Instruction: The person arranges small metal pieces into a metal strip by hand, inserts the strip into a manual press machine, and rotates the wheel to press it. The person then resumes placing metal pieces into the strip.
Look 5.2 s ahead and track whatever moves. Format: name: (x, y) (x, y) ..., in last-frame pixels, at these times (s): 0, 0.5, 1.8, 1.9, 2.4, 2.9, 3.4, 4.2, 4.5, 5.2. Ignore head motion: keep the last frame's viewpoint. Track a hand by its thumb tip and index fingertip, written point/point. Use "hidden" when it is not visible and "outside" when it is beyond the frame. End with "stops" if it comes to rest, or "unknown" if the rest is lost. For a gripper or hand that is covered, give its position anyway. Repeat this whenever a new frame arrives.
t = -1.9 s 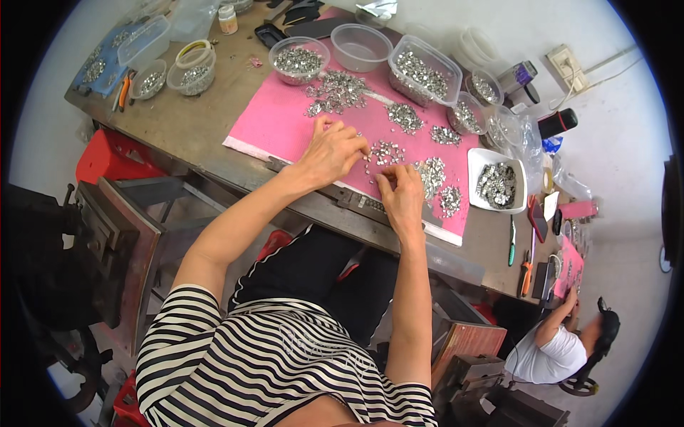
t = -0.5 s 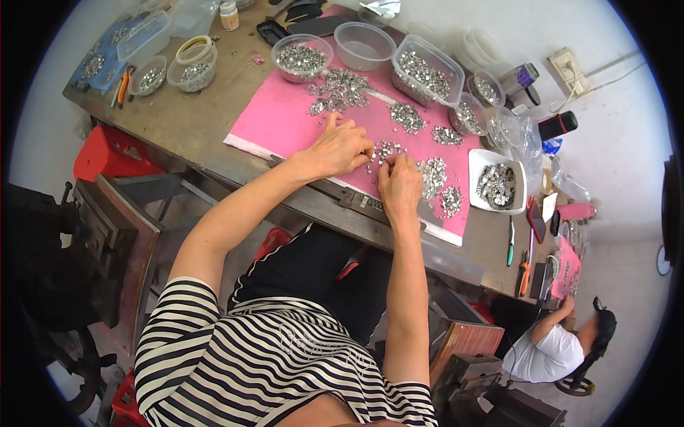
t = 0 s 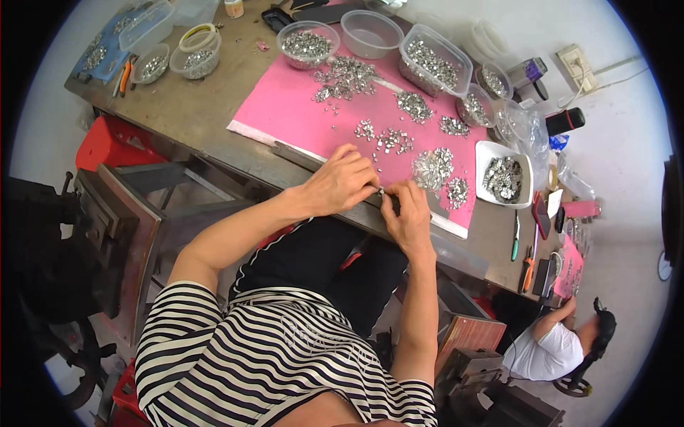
left hand: (371, 190)/(370, 183) (372, 190)/(374, 184) (354, 168)/(360, 159) (355, 159)/(358, 155) (370, 161)/(370, 157) (368, 165)/(367, 158) (368, 165)/(367, 159) (383, 197)/(383, 189) (386, 193)/(385, 186) (380, 147)/(376, 140)
right hand: (386, 196)/(391, 190) (388, 197)/(389, 191) (404, 188)/(399, 174) (406, 182)/(403, 172) (393, 169)/(399, 168) (404, 160)/(408, 161) (406, 160)/(410, 160) (400, 201)/(401, 193) (406, 199)/(407, 193) (391, 156)/(394, 155)

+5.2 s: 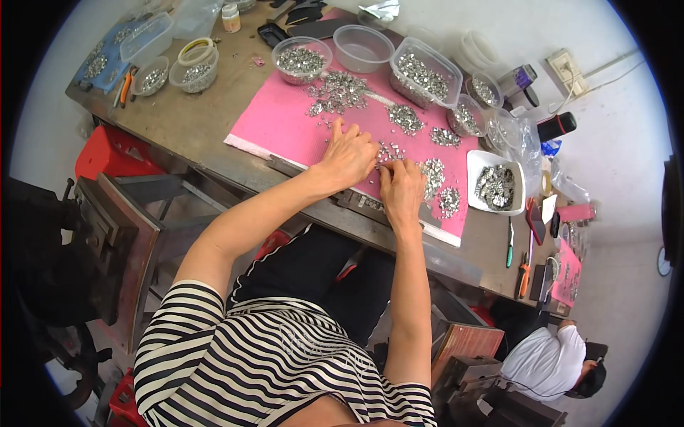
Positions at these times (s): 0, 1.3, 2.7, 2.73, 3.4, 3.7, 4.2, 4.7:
long narrow metal strip: (293, 170) (293, 170) (293, 170) (293, 170) (293, 170) (293, 170) (333, 212) (384, 213)
left hand: (372, 159)/(368, 153) (381, 195)/(379, 188) (376, 169)/(377, 164) (377, 169)/(377, 164) (390, 216)/(392, 208) (314, 183)/(315, 164) (331, 218)/(344, 191) (379, 224)/(391, 207)
right hand: (384, 168)/(387, 166) (404, 202)/(407, 198) (388, 163)/(390, 160) (389, 163)/(391, 160) (405, 215)/(406, 212) (407, 218)/(409, 212) (414, 216)/(422, 208) (416, 232)/(411, 229)

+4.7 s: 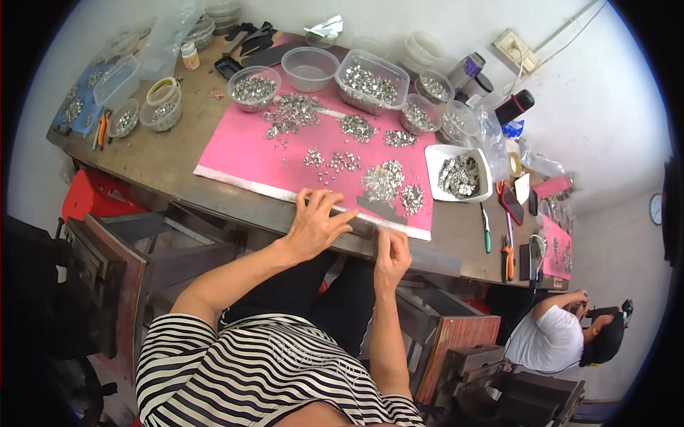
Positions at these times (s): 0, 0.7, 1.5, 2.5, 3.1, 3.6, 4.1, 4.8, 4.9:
long narrow metal strip: (347, 219) (333, 213) stops
left hand: (347, 231)/(354, 213) (360, 146)/(355, 139) (362, 142)/(357, 137) (358, 221)/(356, 218) (355, 232)/(356, 224) (364, 142)/(365, 137) (367, 142)/(368, 139) (364, 146)/(369, 138) (361, 151)/(369, 143)
right hand: (383, 233)/(379, 231) (395, 146)/(395, 143) (392, 155)/(391, 153) (372, 229)/(373, 225) (377, 226)/(378, 223) (372, 145)/(372, 142) (375, 147)/(377, 147) (362, 225)/(363, 222) (361, 227)/(363, 223)

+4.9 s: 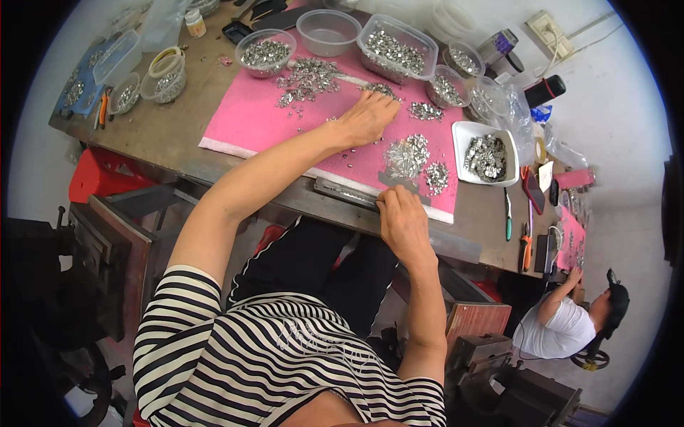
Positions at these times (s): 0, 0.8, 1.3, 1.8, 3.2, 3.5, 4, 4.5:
left hand: (383, 122)/(392, 114) (369, 171)/(368, 164) (364, 167)/(366, 162) (367, 192)/(366, 187) (380, 168)/(383, 163) (385, 166)/(385, 156) (376, 164)/(379, 156) (369, 192)/(368, 189)
right hand: (382, 205)/(383, 201) (394, 163)/(393, 158) (397, 171)/(396, 166) (389, 183)/(387, 178) (382, 207)/(384, 202) (385, 208)/(387, 201) (392, 180)/(397, 178) (392, 179)/(396, 178)

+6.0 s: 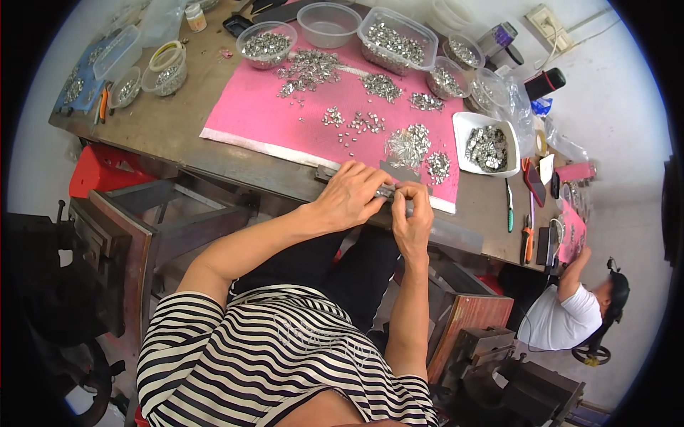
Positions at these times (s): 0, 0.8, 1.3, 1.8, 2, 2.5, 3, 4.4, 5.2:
long narrow metal strip: (374, 189) (363, 188) (363, 189) (362, 188) (361, 188) (360, 188) (358, 189) (347, 181) (347, 181)
left hand: (379, 197)/(383, 186) (368, 196)/(373, 185) (368, 196)/(373, 185) (370, 197)/(373, 186) (371, 198)/(372, 187) (371, 195)/(371, 186) (371, 197)/(371, 188) (326, 125)/(329, 117) (298, 87)/(300, 84)
right hand: (399, 192)/(402, 193) (386, 193)/(390, 190) (386, 195)/(390, 190) (386, 194)/(388, 188) (387, 195)/(390, 190) (389, 199)/(389, 193) (386, 196)/(387, 189) (391, 197)/(395, 193) (394, 197)/(398, 192)

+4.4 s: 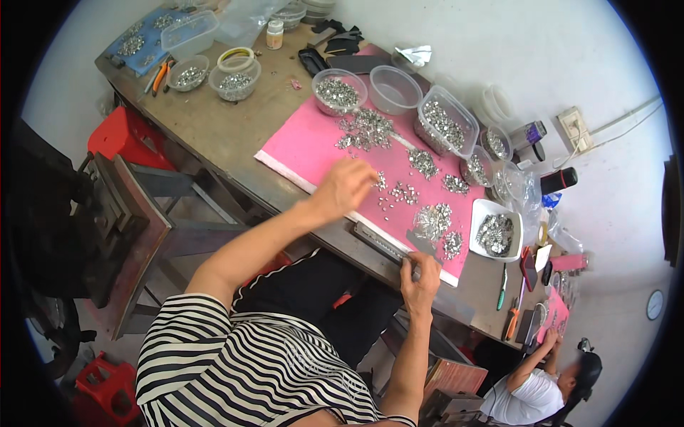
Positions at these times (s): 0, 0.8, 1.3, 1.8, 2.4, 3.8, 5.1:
left hand: (370, 185)/(374, 180) (351, 140)/(353, 138) (363, 156)/(363, 153) (382, 209)/(387, 207) (363, 213)/(361, 207) (362, 206)/(366, 202) (374, 240)/(376, 236)
right hand: (407, 262)/(411, 260) (409, 263)/(414, 259) (415, 263)/(418, 257) (404, 232)/(403, 226) (393, 219)/(397, 216) (392, 216)/(389, 212) (389, 229)/(393, 227)

